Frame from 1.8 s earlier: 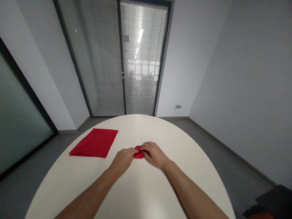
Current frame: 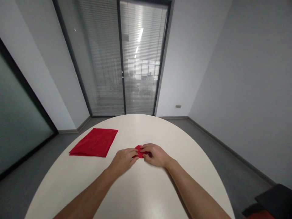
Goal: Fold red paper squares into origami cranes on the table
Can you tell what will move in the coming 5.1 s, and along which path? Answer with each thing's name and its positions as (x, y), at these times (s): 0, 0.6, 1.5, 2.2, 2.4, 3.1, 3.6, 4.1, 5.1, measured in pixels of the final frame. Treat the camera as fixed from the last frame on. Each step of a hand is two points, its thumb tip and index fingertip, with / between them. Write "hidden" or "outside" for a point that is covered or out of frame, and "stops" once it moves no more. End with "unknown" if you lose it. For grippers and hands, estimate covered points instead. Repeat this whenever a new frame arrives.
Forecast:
left hand: (137, 157)/(140, 155) (138, 157)/(140, 154) (135, 150)/(137, 150) (134, 150)/(137, 149) (135, 150)/(136, 150) (135, 152)/(135, 149) (139, 157)/(143, 153) (136, 155)/(140, 151) (132, 153)/(138, 152)
right hand: (145, 156)/(139, 154) (145, 154)/(143, 157) (144, 150)/(141, 148) (144, 151)/(141, 146) (145, 151)/(142, 145) (146, 152)/(143, 147) (144, 150)/(140, 147) (144, 151)/(140, 147) (146, 148)/(142, 149)

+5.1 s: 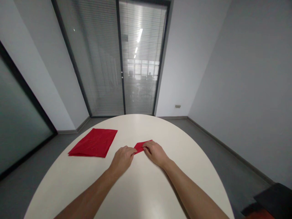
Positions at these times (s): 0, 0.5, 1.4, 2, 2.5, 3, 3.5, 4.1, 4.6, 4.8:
right hand: (145, 148)/(142, 149) (144, 151)/(140, 150) (140, 155)/(140, 147) (136, 164)/(140, 146) (141, 154)/(139, 146) (142, 153)/(139, 152) (144, 152)/(141, 153) (143, 151)/(141, 153) (146, 152)/(140, 152) (146, 152)/(140, 153)

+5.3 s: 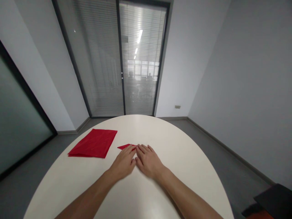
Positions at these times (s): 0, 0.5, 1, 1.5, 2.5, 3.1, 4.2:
right hand: (137, 158)/(136, 148) (136, 160)/(141, 147) (141, 155)/(149, 144) (136, 158)/(138, 147) (139, 153)/(139, 153) (139, 152)/(137, 154) (140, 153)/(136, 152)

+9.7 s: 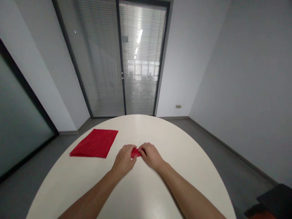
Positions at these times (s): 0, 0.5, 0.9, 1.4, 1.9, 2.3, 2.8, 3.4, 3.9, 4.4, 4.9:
left hand: (134, 154)/(137, 149) (135, 154)/(138, 152) (137, 157)/(139, 157) (136, 157)/(138, 157) (136, 156)/(139, 155) (134, 155)/(137, 154) (138, 157)/(142, 156) (134, 154)/(135, 147) (135, 155)/(135, 147) (135, 154)/(135, 148) (135, 151)/(135, 151)
right hand: (140, 149)/(139, 152) (141, 153)/(140, 155) (146, 155)/(142, 156) (154, 154)/(151, 155) (155, 153)/(150, 154) (150, 152)/(146, 154) (143, 153)/(141, 153) (144, 155)/(140, 153) (144, 155)/(143, 156) (144, 155)/(142, 154) (144, 154)/(140, 152)

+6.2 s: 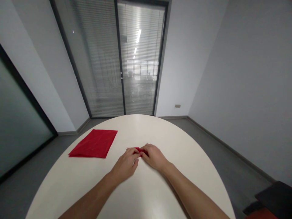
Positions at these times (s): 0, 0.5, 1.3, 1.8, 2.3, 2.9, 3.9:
left hand: (137, 159)/(143, 156) (137, 157)/(139, 153) (128, 148)/(129, 146) (129, 151)/(131, 151) (132, 150)/(133, 152) (133, 150)/(134, 150) (132, 147)/(132, 145)
right hand: (143, 152)/(140, 153) (144, 148)/(143, 151) (143, 151)/(138, 147) (142, 154)/(139, 153) (145, 156)/(143, 155) (144, 150)/(140, 150) (146, 146)/(143, 142)

